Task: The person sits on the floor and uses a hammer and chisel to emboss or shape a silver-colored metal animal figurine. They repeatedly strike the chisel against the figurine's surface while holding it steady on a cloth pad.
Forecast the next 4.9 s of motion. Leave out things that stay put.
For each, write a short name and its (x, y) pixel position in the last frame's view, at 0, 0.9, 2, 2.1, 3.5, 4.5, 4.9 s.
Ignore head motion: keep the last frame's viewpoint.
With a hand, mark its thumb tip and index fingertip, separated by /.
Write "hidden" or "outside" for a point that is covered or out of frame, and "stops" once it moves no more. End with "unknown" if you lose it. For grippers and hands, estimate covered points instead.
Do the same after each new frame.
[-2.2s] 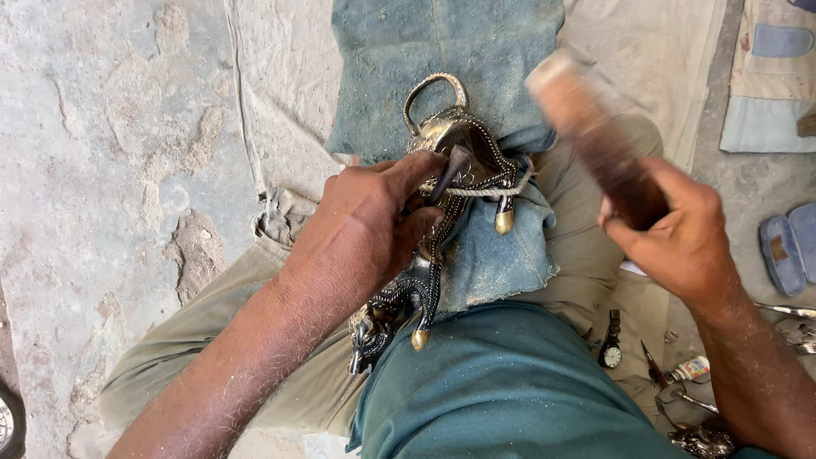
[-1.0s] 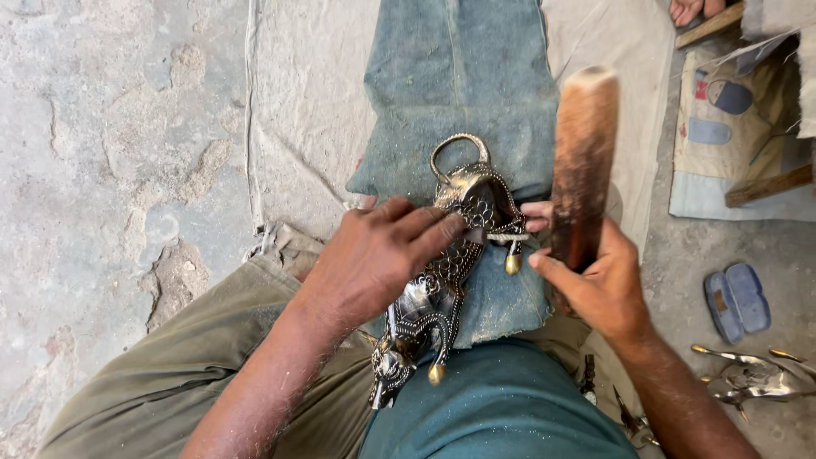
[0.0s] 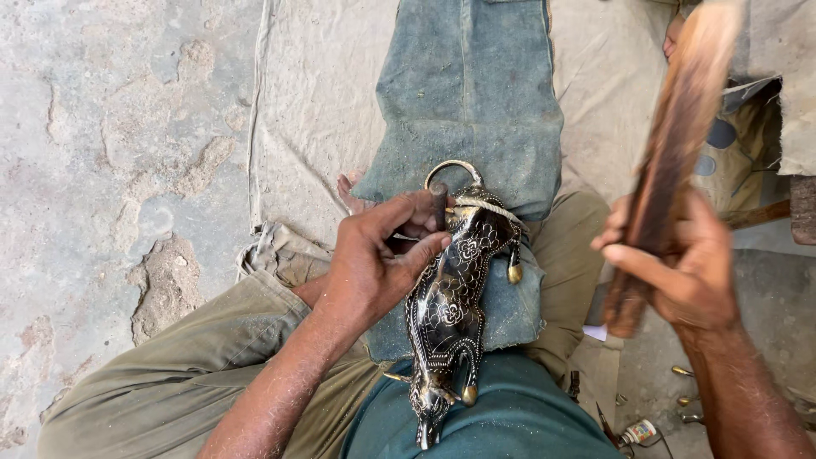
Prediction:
wooden mallet stick: (669, 166) (570, 102) (555, 125) (585, 117) (496, 99) (699, 239) (596, 248)
small metal chisel: (440, 208) (456, 208) (448, 218) (440, 217) (432, 214) (495, 254) (504, 267)
left hand: (444, 243)/(440, 203) (454, 247)/(453, 195) (449, 255)/(445, 204) (445, 258)/(434, 207) (448, 253)/(430, 203) (480, 274)/(511, 239) (475, 287)/(513, 254)
right hand: (619, 248)/(638, 187) (592, 184)/(589, 152) (598, 199)/(593, 166) (588, 185)/(573, 151) (555, 152)/(548, 112) (609, 283)/(620, 267) (609, 278)/(619, 268)

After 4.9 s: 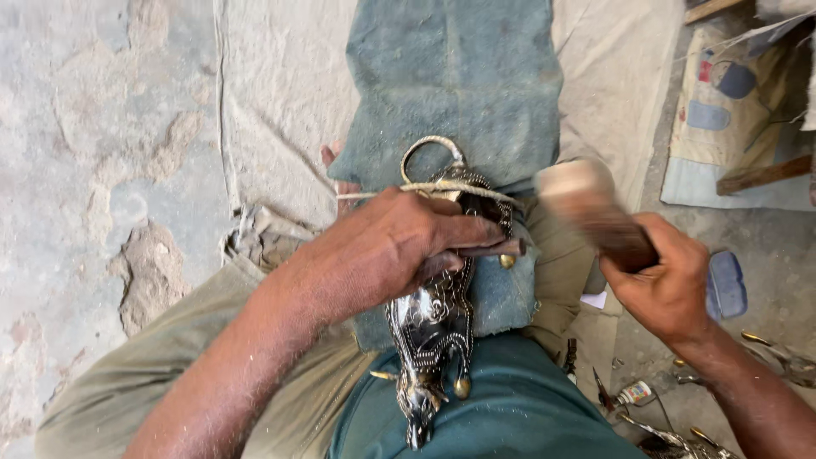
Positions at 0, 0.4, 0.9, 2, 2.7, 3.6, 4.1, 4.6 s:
wooden mallet stick: (597, 217) (729, 172) (499, 148) (477, 152) (573, 222) (697, 244) (641, 115) (617, 74)
small metal chisel: (493, 249) (450, 196) (416, 205) (411, 215) (487, 238) (457, 226) (440, 203) (416, 209)
left hand: (462, 271)/(503, 234) (447, 240)/(451, 186) (432, 246)/(410, 195) (434, 239)/(406, 212) (466, 267)/(500, 224) (468, 248)/(478, 206) (442, 246)/(435, 192) (433, 246)/(414, 201)
right hand: (609, 248)/(621, 238) (632, 216)/(660, 196) (585, 152)/(551, 108) (588, 153)/(542, 117) (601, 257)/(616, 231) (597, 254)/(631, 244) (609, 198)/(622, 123) (562, 136)/(557, 50)

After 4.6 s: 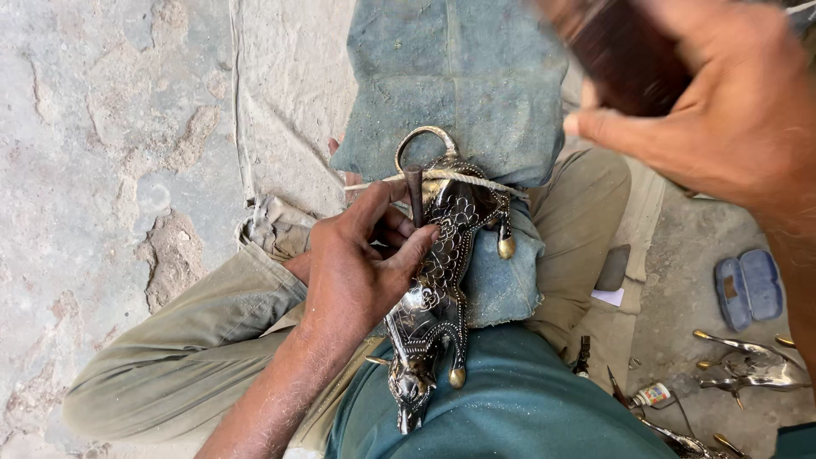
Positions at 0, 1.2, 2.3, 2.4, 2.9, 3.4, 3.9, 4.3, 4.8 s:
wooden mallet stick: (618, 51) (598, 164) (556, 78) (534, 160) (700, 88) (591, 234) (615, 242) (722, 225) (748, 119)
small metal chisel: (416, 198) (475, 210) (430, 201) (424, 208) (432, 209) (497, 226) (399, 194) (426, 189) (410, 193)
left hand: (432, 235)/(414, 190) (463, 248)/(481, 191) (438, 244)/(423, 203) (437, 242)/(419, 205) (447, 244)/(431, 201) (473, 256)/(501, 211) (411, 239)/(400, 211) (431, 230)/(432, 182) (427, 232)/(412, 205)
right hand: (561, 120)/(555, 28) (616, 257)/(627, 223) (616, 174)/(585, 93) (627, 180)/(572, 113) (642, 171)/(654, 106) (601, 283)/(617, 230) (581, 263)/(588, 230) (624, 285)/(641, 225) (645, 205)/(673, 164)

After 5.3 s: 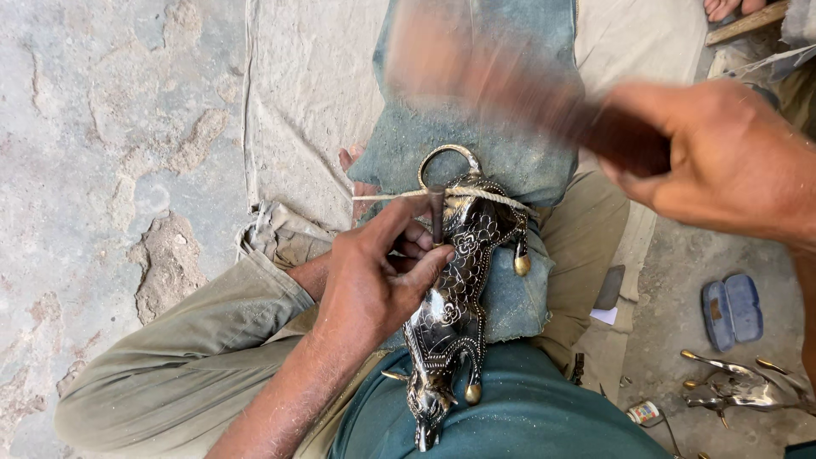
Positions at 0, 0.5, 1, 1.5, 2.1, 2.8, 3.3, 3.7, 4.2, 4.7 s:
wooden mallet stick: (529, 96) (601, 214) (605, 246) (646, 178) (692, 127) (494, 137) (476, 152) (501, 100) (604, 226) hidden
small metal chisel: (437, 217) (480, 219) (502, 244) (478, 210) (476, 212) (419, 209) (408, 231) (401, 242) (390, 330) outside
left hand: (446, 258)/(437, 204) (464, 257)/(472, 223) (477, 263)/(521, 226) (462, 247)/(480, 194) (463, 250)/(478, 194) (437, 247)/(421, 214) (431, 253)/(404, 231) (428, 257)/(398, 225) (434, 345)/(404, 325) outside
right hand: (612, 164)/(600, 132) (647, 255)/(645, 226) (625, 288)/(633, 264) (639, 262)/(648, 237) (629, 230)/(640, 205) (619, 137)/(567, 107) (618, 126)/(553, 107) (662, 118)/(604, 77) (583, 272)/(609, 218) (598, 349)/(595, 342)

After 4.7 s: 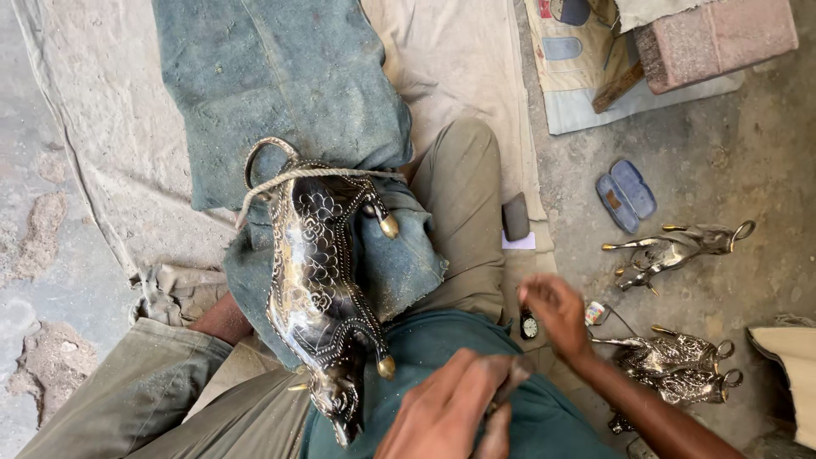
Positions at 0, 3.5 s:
left hand: (496, 417)/(504, 380) (455, 337)/(477, 309)

